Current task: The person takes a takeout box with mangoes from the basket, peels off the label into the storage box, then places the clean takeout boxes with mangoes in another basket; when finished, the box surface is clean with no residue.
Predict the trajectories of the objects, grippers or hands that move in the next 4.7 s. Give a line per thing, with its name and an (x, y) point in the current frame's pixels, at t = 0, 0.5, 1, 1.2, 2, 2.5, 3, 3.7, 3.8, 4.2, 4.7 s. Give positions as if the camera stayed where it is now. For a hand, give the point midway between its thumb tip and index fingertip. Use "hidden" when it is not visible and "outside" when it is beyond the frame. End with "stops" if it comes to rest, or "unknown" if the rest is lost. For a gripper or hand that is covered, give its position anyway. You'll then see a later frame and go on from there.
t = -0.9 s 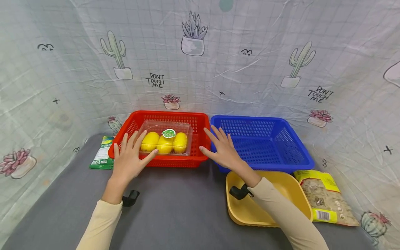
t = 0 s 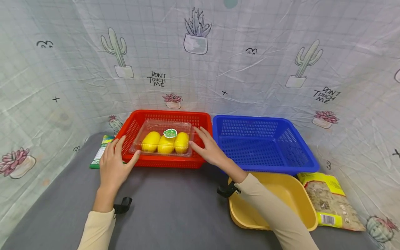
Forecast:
clear plastic box of mangoes: (164, 139) (164, 139) (163, 138) (163, 138) (163, 139) (162, 138) (162, 138) (163, 137) (162, 136) (160, 133) (160, 130)
round green and white label: (170, 133) (170, 133) (170, 133) (170, 133) (170, 133) (170, 133) (170, 133) (169, 131) (169, 129) (169, 126) (169, 123)
right hand: (190, 135) (186, 135) (183, 134) (183, 135) (183, 136) (183, 136) (184, 135) (185, 134) (185, 134) (186, 132) (188, 129)

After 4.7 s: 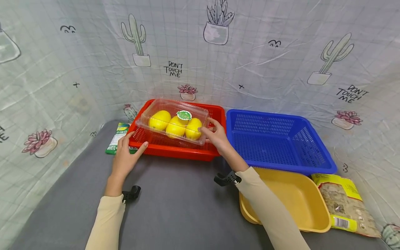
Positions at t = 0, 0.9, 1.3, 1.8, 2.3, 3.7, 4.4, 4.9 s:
clear plastic box of mangoes: (175, 122) (177, 119) (174, 121) (174, 125) (174, 130) (171, 150) (168, 163) (169, 173)
round green and white label: (184, 115) (187, 113) (185, 114) (184, 118) (185, 123) (182, 143) (180, 155) (181, 165)
right hand: (203, 123) (207, 120) (207, 121) (207, 124) (210, 129) (208, 154) (206, 163) (207, 173)

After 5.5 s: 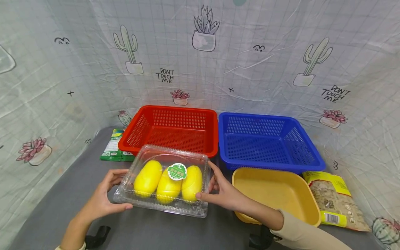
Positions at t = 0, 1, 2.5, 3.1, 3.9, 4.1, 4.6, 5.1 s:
clear plastic box of mangoes: (166, 180) (171, 189) (173, 183) stops
round green and white label: (177, 172) (180, 181) (181, 176) stops
left hand: (127, 189) (131, 198) (136, 194) (136, 193) (138, 171) (144, 172) (146, 177) (146, 177)
right hand: (201, 177) (204, 185) (203, 182) (203, 182) (199, 170) (195, 173) (186, 177) (186, 175)

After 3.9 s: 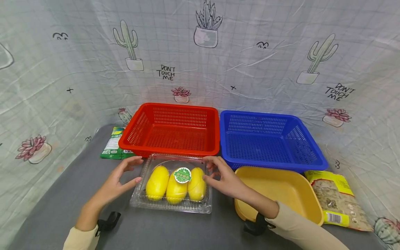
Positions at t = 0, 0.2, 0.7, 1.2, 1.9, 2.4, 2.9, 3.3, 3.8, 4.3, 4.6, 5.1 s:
left hand: (139, 170) (145, 171) (147, 176) stops
right hand: (201, 170) (196, 172) (188, 176) (187, 174) (185, 174) (185, 173) (185, 172) (185, 171) (185, 171) (186, 169) (187, 168) (190, 167)

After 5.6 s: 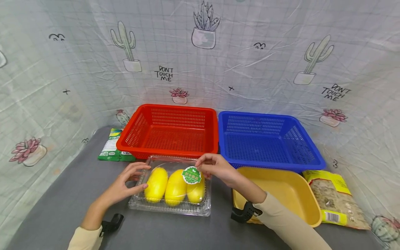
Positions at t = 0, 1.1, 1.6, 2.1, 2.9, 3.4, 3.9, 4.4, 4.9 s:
round green and white label: (192, 175) (219, 181) (235, 186) (253, 192) (260, 199) stops
right hand: (195, 168) (223, 175) (238, 179) (256, 186) (262, 193) (262, 191) (267, 184) (278, 173) (284, 165)

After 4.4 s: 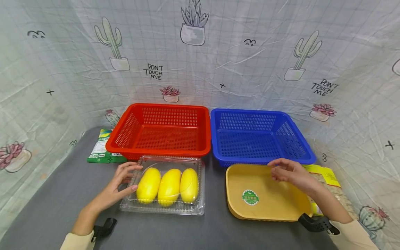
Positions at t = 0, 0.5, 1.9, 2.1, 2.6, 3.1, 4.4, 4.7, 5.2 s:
clear plastic box of mangoes: (166, 185) (166, 184) (169, 190) (170, 192) (177, 195) (184, 192) (213, 165) (223, 160) (234, 151)
left hand: (137, 178) (137, 177) (139, 182) (141, 182) (147, 181) (152, 179) (180, 159) (190, 154) (201, 147)
right hand: (269, 170) (276, 161) stops

